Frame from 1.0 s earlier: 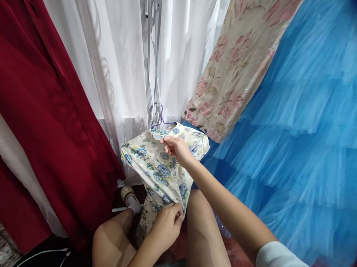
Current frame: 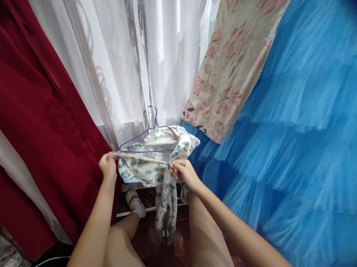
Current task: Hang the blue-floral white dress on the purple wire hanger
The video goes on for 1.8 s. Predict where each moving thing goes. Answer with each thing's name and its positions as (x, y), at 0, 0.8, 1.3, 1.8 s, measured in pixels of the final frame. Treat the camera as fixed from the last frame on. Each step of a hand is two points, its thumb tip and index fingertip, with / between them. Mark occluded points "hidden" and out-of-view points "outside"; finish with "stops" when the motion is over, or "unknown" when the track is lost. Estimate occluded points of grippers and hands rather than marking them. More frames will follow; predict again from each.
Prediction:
blue-floral white dress: (162, 169) (179, 234) (173, 230) (167, 213)
left hand: (113, 152)/(117, 153) (180, 205)/(184, 201) (150, 249)/(155, 237) unknown
right hand: (171, 165)/(174, 174) (176, 216)/(167, 215) (197, 210)/(176, 203) (191, 186)/(195, 189)

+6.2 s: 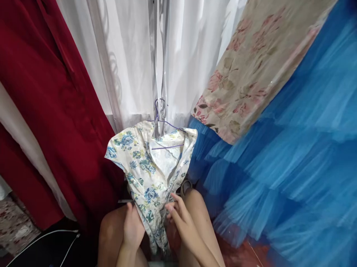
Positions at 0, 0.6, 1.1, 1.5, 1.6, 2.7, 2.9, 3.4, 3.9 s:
blue-floral white dress: (152, 178) (150, 180) (153, 181) (156, 175) (156, 175) (160, 177) (157, 178) (157, 154) (172, 191)
left hand: (148, 199)/(155, 190) (126, 202)/(119, 192) unknown
right hand: (171, 206)/(170, 196) (162, 198)/(165, 208) (166, 201)/(170, 213) (170, 201)/(173, 214) (170, 202)/(173, 215) (159, 133)/(161, 140) (159, 135)/(161, 141) (163, 152)/(166, 157) (177, 175)/(182, 183)

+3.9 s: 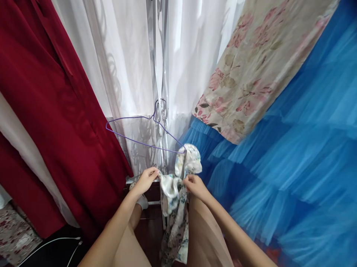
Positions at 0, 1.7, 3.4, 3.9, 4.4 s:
blue-floral white dress: (176, 194) (168, 173) (97, 240) (170, 185) (165, 182)
purple wire hanger: (150, 132) (150, 132) hidden (188, 138) (170, 129)
left hand: (162, 172)/(160, 176) (131, 165)/(125, 166) unknown
right hand: (181, 177)/(186, 185) (178, 130)/(173, 127) (181, 205)/(179, 161) (221, 162)/(223, 150) (205, 147)/(205, 125)

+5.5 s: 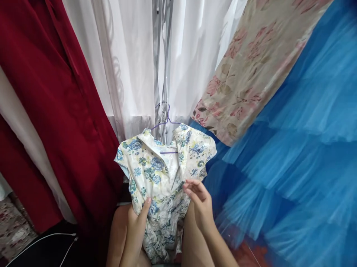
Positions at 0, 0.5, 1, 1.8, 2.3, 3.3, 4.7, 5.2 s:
blue-floral white dress: (162, 182) (160, 181) (170, 173) (169, 172) (172, 170) (186, 186) (150, 178) (166, 157)
left hand: (149, 197)/(146, 190) (148, 202)/(142, 196) (178, 215)/(180, 222) (170, 193)/(176, 192) (171, 136)/(172, 137) (168, 165)/(168, 168) (122, 147)/(124, 150) (134, 138)/(137, 140)
right hand: (186, 189)/(184, 181) (172, 201)/(175, 215) (178, 214)/(178, 224) (176, 141)/(173, 146) (174, 145)/(174, 152) (195, 194)/(198, 199) (186, 155)/(183, 141) unknown

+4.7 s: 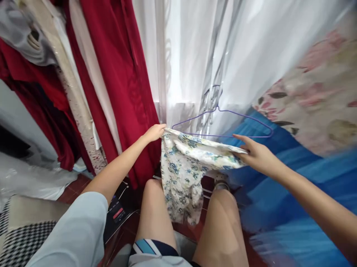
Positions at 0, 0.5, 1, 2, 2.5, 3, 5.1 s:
blue-floral white dress: (187, 165) (208, 150) (200, 149) (204, 151) (206, 159) (214, 152) (210, 150)
left hand: (165, 131)/(167, 134) (177, 125)/(179, 127) (171, 113)/(172, 116) (165, 121)/(164, 119) (163, 132)/(165, 135) (170, 112)/(171, 113) (161, 121)/(162, 123)

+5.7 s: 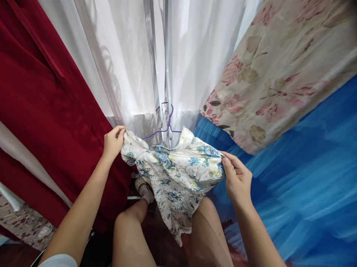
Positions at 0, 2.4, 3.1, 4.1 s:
blue-floral white dress: (174, 177) (156, 191) (159, 188) (157, 201)
left hand: (126, 131)/(129, 130) (154, 227)/(157, 217) (172, 237)/(172, 226) (167, 226)/(171, 224)
right hand: (223, 160)/(218, 154) (173, 212)/(172, 216) (170, 240)/(176, 252) (165, 158)/(166, 165)

